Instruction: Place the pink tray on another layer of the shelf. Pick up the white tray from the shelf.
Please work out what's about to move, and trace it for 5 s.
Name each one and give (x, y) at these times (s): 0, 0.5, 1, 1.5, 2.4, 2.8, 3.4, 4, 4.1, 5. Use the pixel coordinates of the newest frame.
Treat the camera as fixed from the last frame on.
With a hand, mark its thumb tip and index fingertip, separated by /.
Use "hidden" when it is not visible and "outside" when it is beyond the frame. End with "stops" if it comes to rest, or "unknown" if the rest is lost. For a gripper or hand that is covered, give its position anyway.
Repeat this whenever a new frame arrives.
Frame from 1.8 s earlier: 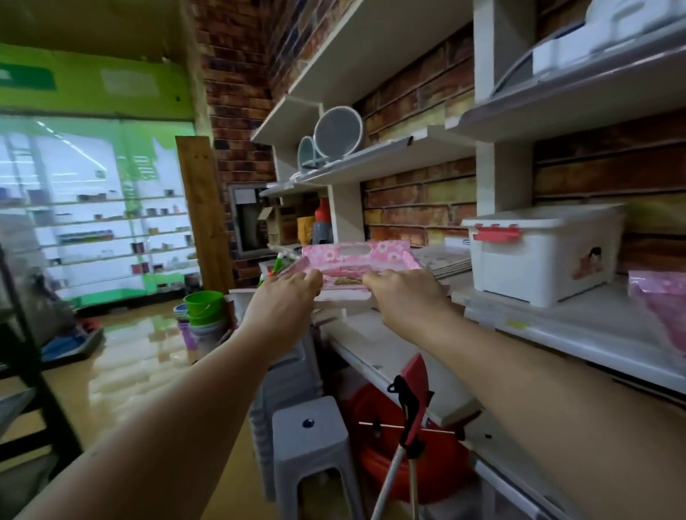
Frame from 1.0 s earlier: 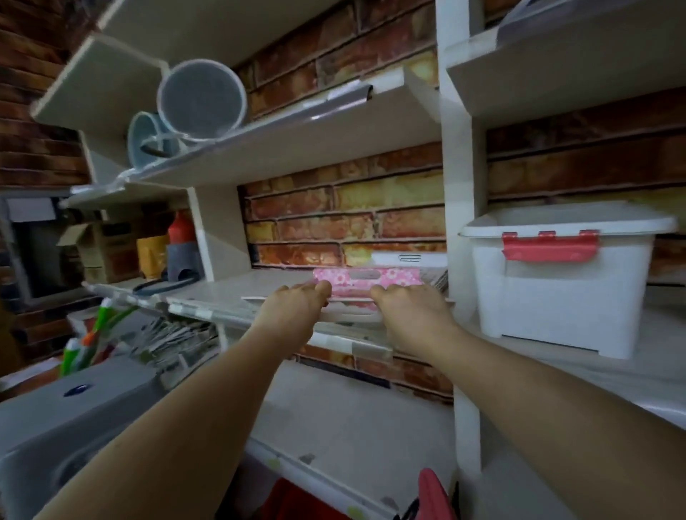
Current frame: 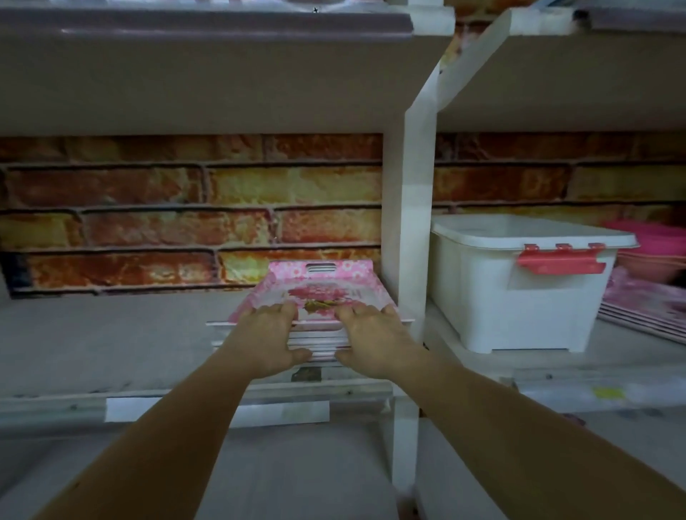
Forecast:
pink floral tray: (316, 297) (315, 303) (313, 305) (390, 306) stops
left hand: (316, 346)/(299, 313) (317, 353)/(300, 325) (314, 354)/(298, 326) (550, 395)/(528, 362) outside outside outside outside outside outside
right hand: (334, 346)/(335, 310) (337, 364)/(334, 329) (326, 363)/(324, 317) (575, 419)/(546, 379) outside outside outside outside outside outside

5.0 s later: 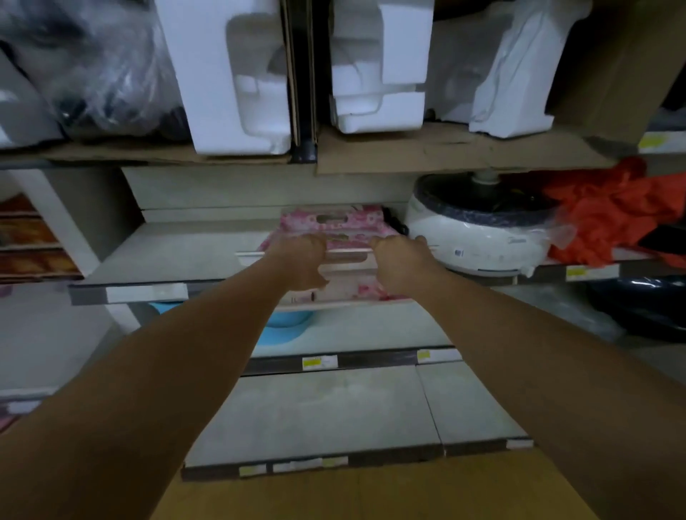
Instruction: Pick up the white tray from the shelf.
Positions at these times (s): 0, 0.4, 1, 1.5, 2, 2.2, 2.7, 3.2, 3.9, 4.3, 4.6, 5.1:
pink floral tray: (334, 236) (318, 227) (117, 315) hidden hidden hidden hidden hidden outside outside outside outside
left hand: (325, 273)/(317, 246) (302, 254)/(301, 223) outside unknown
right hand: (383, 264)/(375, 246) (387, 237)/(369, 224) (304, 475)/(233, 436) unknown

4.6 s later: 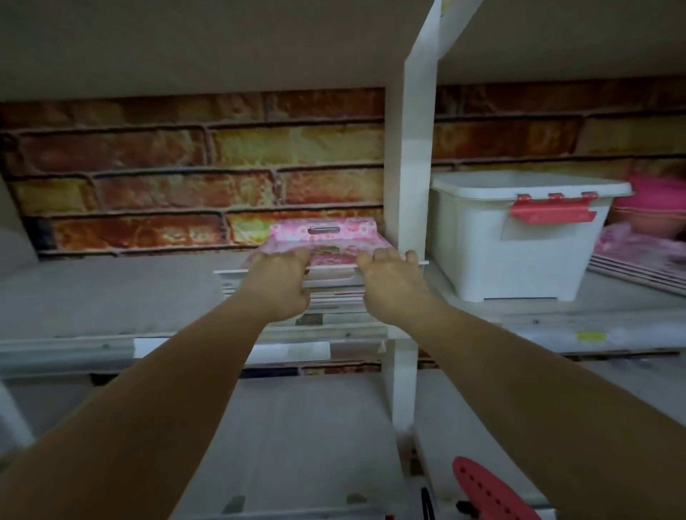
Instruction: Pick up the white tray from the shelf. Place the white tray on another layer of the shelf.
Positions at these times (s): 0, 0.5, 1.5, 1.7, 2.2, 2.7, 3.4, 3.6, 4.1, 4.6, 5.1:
left hand: (309, 287)/(307, 257) (315, 294)/(310, 248) (391, 267)/(388, 242) (460, 290)/(457, 261) outside outside outside outside outside outside outside
right hand: (377, 290)/(364, 255) (357, 298)/(353, 243) (419, 283)/(414, 244) (491, 297)/(487, 255) outside outside outside outside outside outside outside

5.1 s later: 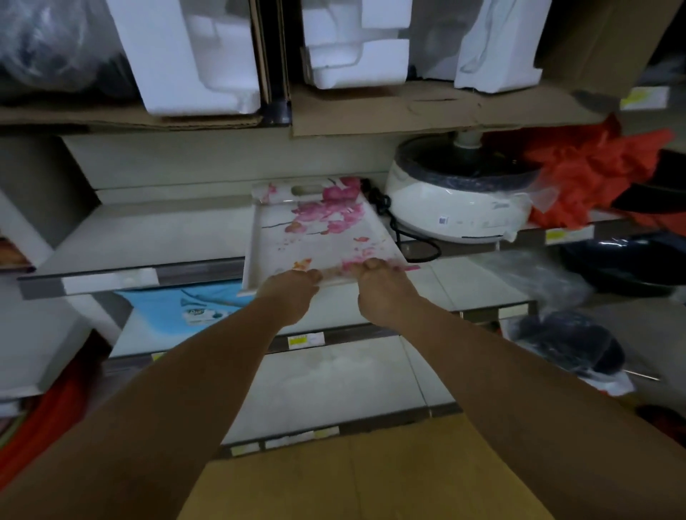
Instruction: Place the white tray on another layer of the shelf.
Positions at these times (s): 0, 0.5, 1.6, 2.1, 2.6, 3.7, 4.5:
white tray with pink blossoms: (318, 234) (305, 216) outside hidden hidden hidden outside
left hand: (313, 281)/(316, 274) (269, 229)/(279, 211) unknown
right hand: (365, 292)/(351, 263) (342, 222)/(320, 206) unknown

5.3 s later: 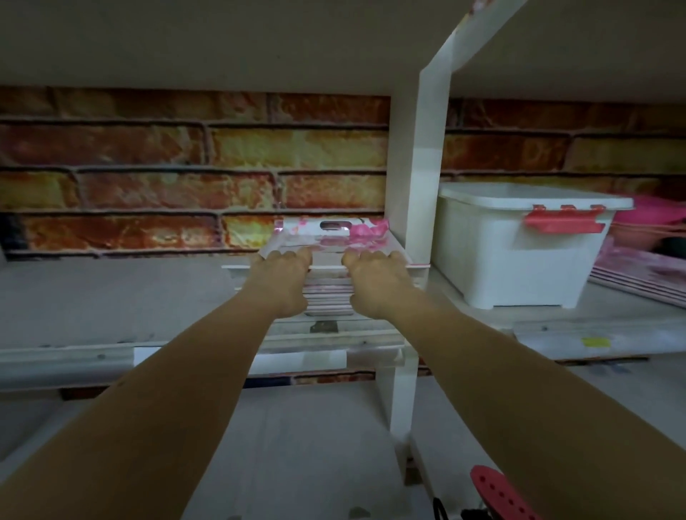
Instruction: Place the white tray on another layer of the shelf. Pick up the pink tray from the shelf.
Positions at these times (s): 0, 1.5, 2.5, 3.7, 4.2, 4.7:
white tray with pink blossoms: (328, 244) (333, 262) (334, 255) (328, 259) stops
left hand: (303, 294)/(305, 264) (332, 301)/(338, 271) (342, 319)/(330, 267) (354, 311)/(343, 256) (523, 334)/(518, 277) outside
right hand: (357, 288)/(345, 257) (391, 301)/(374, 282) (432, 323)/(423, 266) (401, 309)/(399, 252) (505, 337)/(505, 277) outside

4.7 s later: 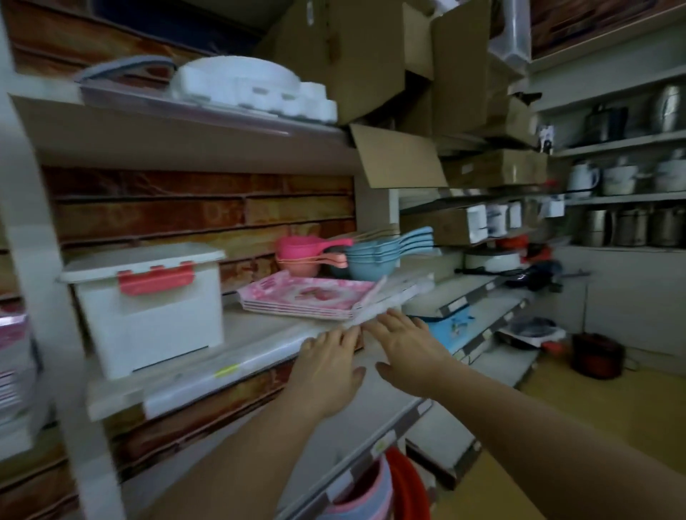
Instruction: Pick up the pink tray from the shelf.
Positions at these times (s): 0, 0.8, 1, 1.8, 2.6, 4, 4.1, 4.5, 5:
pink floral tray: (313, 292) (313, 292) (311, 295) (315, 287) (331, 268) outside outside hidden hidden
left hand: (369, 357)/(361, 319) (381, 288)/(367, 277) (372, 290)/(360, 290) (374, 271)/(361, 272) (394, 263)/(388, 252) outside/(605, 508) outside unknown
right hand: (373, 356)/(360, 313) (404, 293)/(390, 275) (390, 288)/(375, 274) (381, 270)/(368, 265) (411, 250)/(397, 248) (532, 452)/(545, 425) (481, 486)/(485, 479) unknown

